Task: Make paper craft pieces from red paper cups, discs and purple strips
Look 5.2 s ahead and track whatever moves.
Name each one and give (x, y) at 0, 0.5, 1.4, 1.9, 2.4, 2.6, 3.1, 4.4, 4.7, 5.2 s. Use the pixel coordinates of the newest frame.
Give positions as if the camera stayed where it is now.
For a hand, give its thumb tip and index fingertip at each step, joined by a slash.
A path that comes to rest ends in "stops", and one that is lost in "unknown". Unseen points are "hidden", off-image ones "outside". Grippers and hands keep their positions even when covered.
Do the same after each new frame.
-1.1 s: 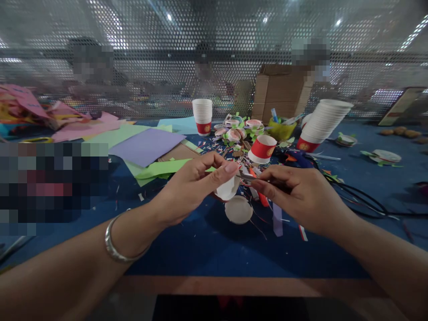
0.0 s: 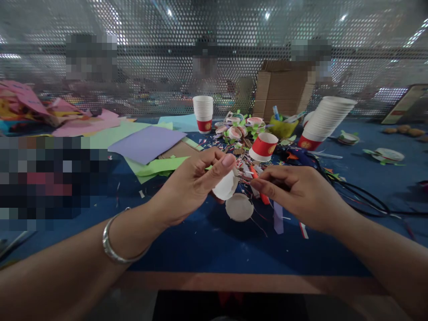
white paper cup-base disc: (225, 184) (225, 187) (227, 169) (226, 171) (227, 175) (227, 176) (229, 182) (239, 182) (239, 189) (238, 194)
red-handled metal snips: (253, 179) (254, 179) (257, 177) (258, 176) (258, 176) (258, 176) (257, 177) (266, 175) stops
left hand: (239, 155)/(231, 175) (246, 159)/(231, 174) (234, 158)/(236, 150) (240, 196)/(238, 157) (241, 198)/(242, 163) (242, 198)/(241, 164) (245, 203)/(246, 168) (256, 202)/(240, 171) (256, 192)/(244, 169) (257, 199)/(251, 184)
right hand: (250, 181)/(262, 196) (249, 185)/(261, 199) (252, 177)/(266, 194) (256, 176)/(268, 194) (256, 177)/(270, 194) (256, 177)/(270, 194) (255, 181)/(268, 196) (248, 186)/(252, 186) (247, 192)/(254, 190) (252, 190)/(258, 196)

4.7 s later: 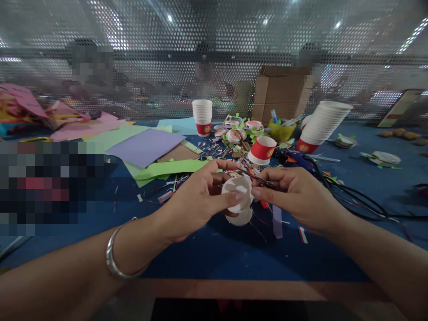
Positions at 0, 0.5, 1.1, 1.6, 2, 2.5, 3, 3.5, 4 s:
white paper cup-base disc: (237, 193) (236, 199) (236, 204) (239, 205) (234, 191) (226, 182) (229, 186) stops
red-handled metal snips: (265, 181) (264, 183) (262, 186) (261, 176) (263, 168) (252, 176) (252, 177) stops
left hand: (254, 197)/(242, 173) (255, 204)/(249, 189) (247, 205)/(248, 190) (255, 206)/(246, 189) (250, 187)/(236, 174) (238, 175)/(219, 168) (240, 181)/(221, 171) (244, 186)/(221, 176) (246, 182)/(222, 167)
right hand: (246, 196)/(252, 195) (250, 195)/(256, 201) (247, 194)/(250, 197) (248, 196)/(253, 195) (256, 175)/(257, 186) (248, 179)/(252, 185) (247, 181)/(252, 189) (248, 185)/(256, 195) (248, 183)/(257, 194)

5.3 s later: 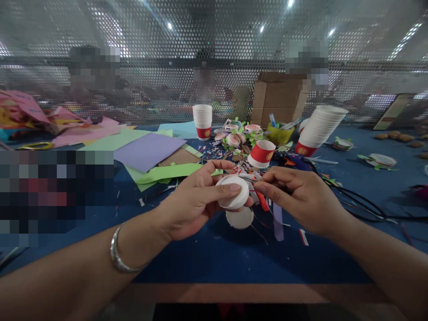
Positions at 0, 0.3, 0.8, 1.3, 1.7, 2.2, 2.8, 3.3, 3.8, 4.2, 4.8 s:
white paper cup-base disc: (233, 192) (233, 192) (235, 197) (239, 185) (233, 195) (209, 199) (209, 201) (209, 202) hidden hidden hidden
white paper cup-base disc: (239, 218) (239, 218) (239, 218) (239, 218) (239, 218) (239, 218) (238, 204) (235, 173) (233, 179) (237, 190) (226, 190)
red-handled metal snips: (255, 181) (260, 176) (263, 172) (265, 173) (261, 182) (261, 187) (265, 180) (264, 173) (261, 179) (260, 183) (253, 179)
left hand: (245, 187)/(232, 168) (244, 187)/(234, 170) (253, 196)/(239, 171) (250, 187)/(236, 170) (239, 196)/(239, 181) (220, 190)/(220, 183) (230, 191)/(228, 193) (237, 178)/(227, 164) (245, 187)/(232, 176) (251, 196)/(247, 182) (243, 181)/(227, 172)
right hand: (254, 185)/(263, 198) (258, 178)/(268, 197) (262, 172)/(260, 184) (252, 184)/(253, 190) (250, 184)/(251, 183) (251, 191)/(252, 188) (253, 184)/(253, 185) (253, 178)/(253, 178) (249, 183)/(247, 182) (254, 189)/(254, 196) (248, 179)/(251, 193)

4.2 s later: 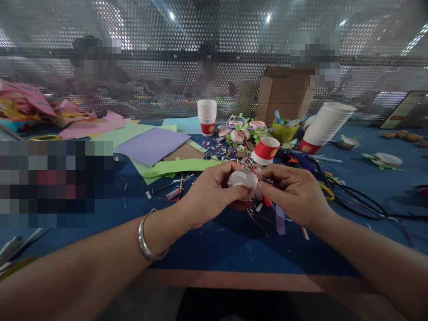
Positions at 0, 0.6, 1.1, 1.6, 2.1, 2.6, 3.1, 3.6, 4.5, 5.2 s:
white paper cup-base disc: (243, 184) (235, 184) (238, 183) (242, 186) (238, 188) (239, 189) (237, 192) (238, 192) (242, 187) (238, 199)
left hand: (256, 190)/(251, 177) (249, 176)/(233, 167) (254, 177)/(233, 167) (257, 180)/(234, 169) (255, 184)/(234, 170) (256, 183)/(236, 170) (250, 186)/(239, 172) (251, 185)/(238, 173) (243, 186)/(239, 183) (250, 183)/(240, 181)
right hand: (258, 184)/(258, 191) (254, 174)/(255, 188) (256, 178)/(258, 186) (257, 180)/(262, 191) (255, 182)/(262, 193) (257, 183)/(266, 195) (259, 184)/(268, 199) (259, 181)/(269, 199) (260, 183)/(266, 196) (260, 174)/(271, 187)

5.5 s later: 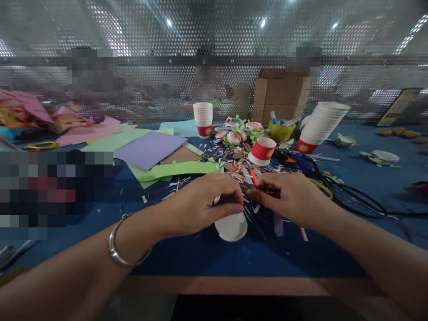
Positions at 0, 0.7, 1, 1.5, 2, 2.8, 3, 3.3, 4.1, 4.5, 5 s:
red-handled metal snips: (261, 189) (257, 205) (248, 215) (256, 223) stops
purple paper strip: (278, 223) (278, 223) (278, 223) (278, 223) (278, 223) (278, 223) (278, 223) (278, 223) (277, 212) (274, 205) (264, 183)
left hand: (243, 207)/(238, 209) (227, 187)/(220, 184) (214, 179)/(216, 181) (204, 160)/(207, 162) (205, 170)/(210, 163) (238, 142)/(236, 145) (239, 145)/(235, 146) (233, 164)/(227, 165) (232, 170)/(229, 177) (238, 180)/(230, 183) (251, 193)/(251, 192)
right hand: (248, 192)/(266, 199) (246, 209)/(252, 201) (249, 213)/(246, 209) (271, 172)/(269, 175) (277, 163)/(277, 168) (276, 162)/(273, 165) (274, 165)/(274, 171) (272, 174)/(275, 180) (277, 196)/(279, 194) (283, 187)/(291, 190) (278, 175)/(287, 177)

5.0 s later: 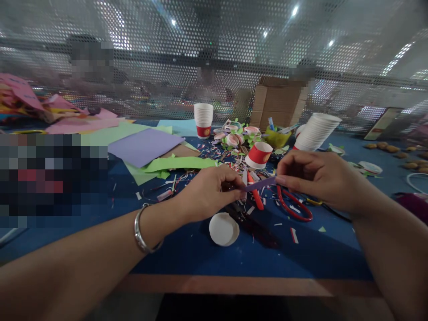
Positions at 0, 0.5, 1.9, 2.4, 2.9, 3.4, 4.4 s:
red-handled metal snips: (252, 226) (243, 218) (247, 179) (247, 181) (247, 182) (247, 184) (256, 212)
purple paper strip: (261, 185) (224, 144) (237, 165) (243, 169) (243, 170) (242, 173) (225, 204)
left hand: (247, 194)/(246, 193) (223, 161)/(218, 161) (234, 177)/(231, 181) (237, 184)/(233, 189) (239, 185)/(233, 191) (240, 186)/(233, 192) (228, 197)/(229, 197)
right hand: (274, 178)/(281, 180) (245, 228)/(255, 221) (248, 179)/(254, 195) (248, 181)/(254, 201) (246, 184)/(256, 203) (246, 183)/(262, 203) (250, 220)/(264, 219)

